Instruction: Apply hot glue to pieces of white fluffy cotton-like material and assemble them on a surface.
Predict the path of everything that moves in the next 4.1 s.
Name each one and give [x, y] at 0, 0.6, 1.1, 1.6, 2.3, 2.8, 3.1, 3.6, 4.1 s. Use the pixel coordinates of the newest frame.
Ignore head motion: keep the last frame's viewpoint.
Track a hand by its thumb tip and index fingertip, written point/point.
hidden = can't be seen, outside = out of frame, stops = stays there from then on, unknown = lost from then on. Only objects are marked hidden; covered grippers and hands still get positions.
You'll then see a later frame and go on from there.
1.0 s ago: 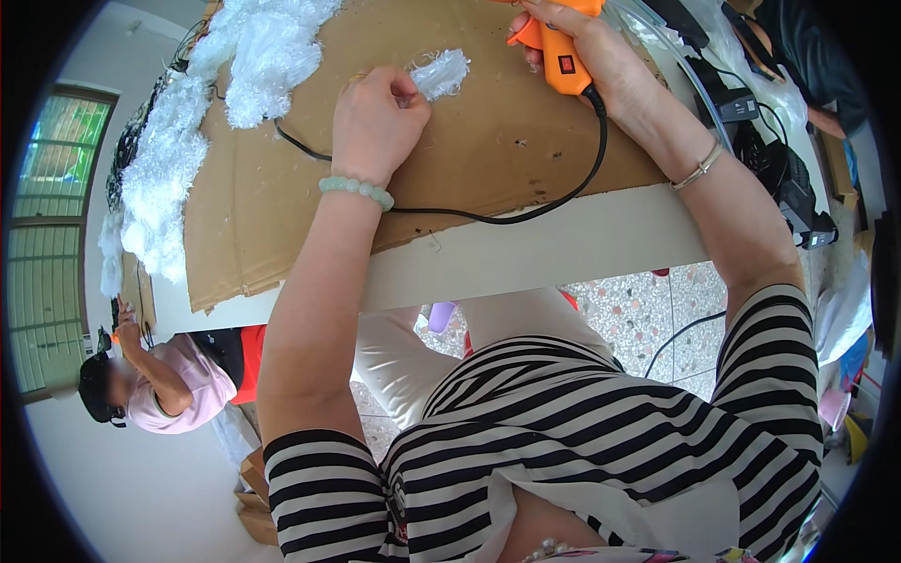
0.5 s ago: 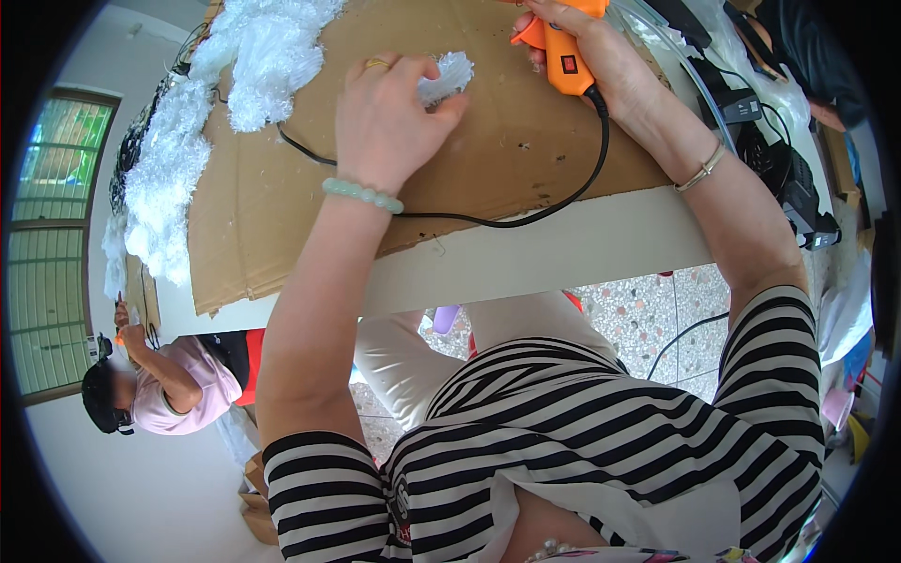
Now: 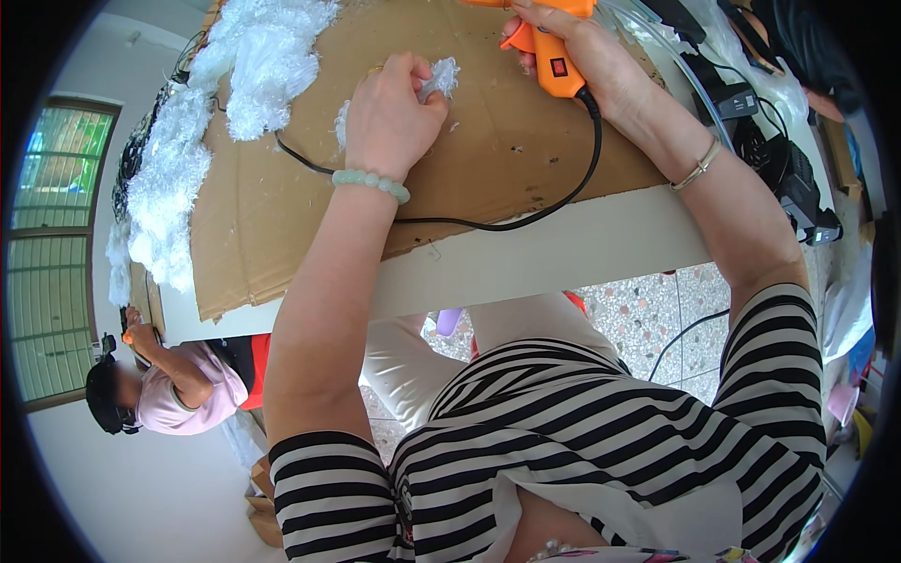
small white fluffy strip: [436, 82] [437, 81] [432, 76] [441, 87] [426, 91] [418, 94] [417, 96] [404, 102] [404, 102]
left hand: [430, 97]/[424, 81] [432, 97]/[438, 91] [437, 85]/[430, 61] [428, 80]/[437, 69] [385, 99]/[423, 80] [380, 103]/[419, 85] [379, 105]/[418, 90] [358, 92]/[365, 85] [386, 93]/[378, 76]

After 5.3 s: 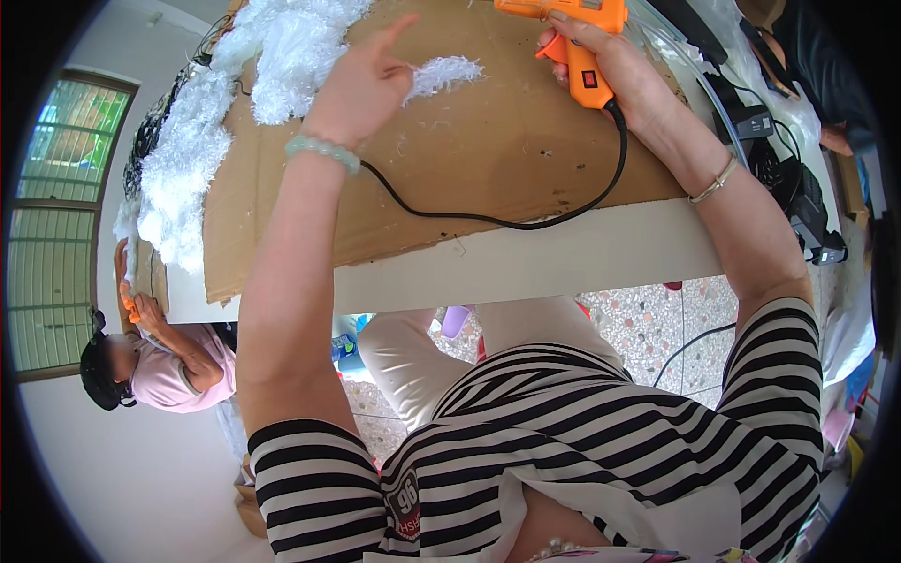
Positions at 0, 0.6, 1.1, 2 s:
orange hot glue gun: [587, 51] [585, 45] [583, 33] [599, 32]
small white fluffy strip: [434, 77] [263, 76] [235, 150] [217, 229]
left hand: [407, 76]/[413, 26] [310, 109]/[299, 76] [251, 186]/[237, 157] [218, 236]/[191, 201]
right hand: [553, 19]/[545, 41] [559, 18]/[546, 33] [571, 21]/[557, 29] [592, 22]/[577, 35]

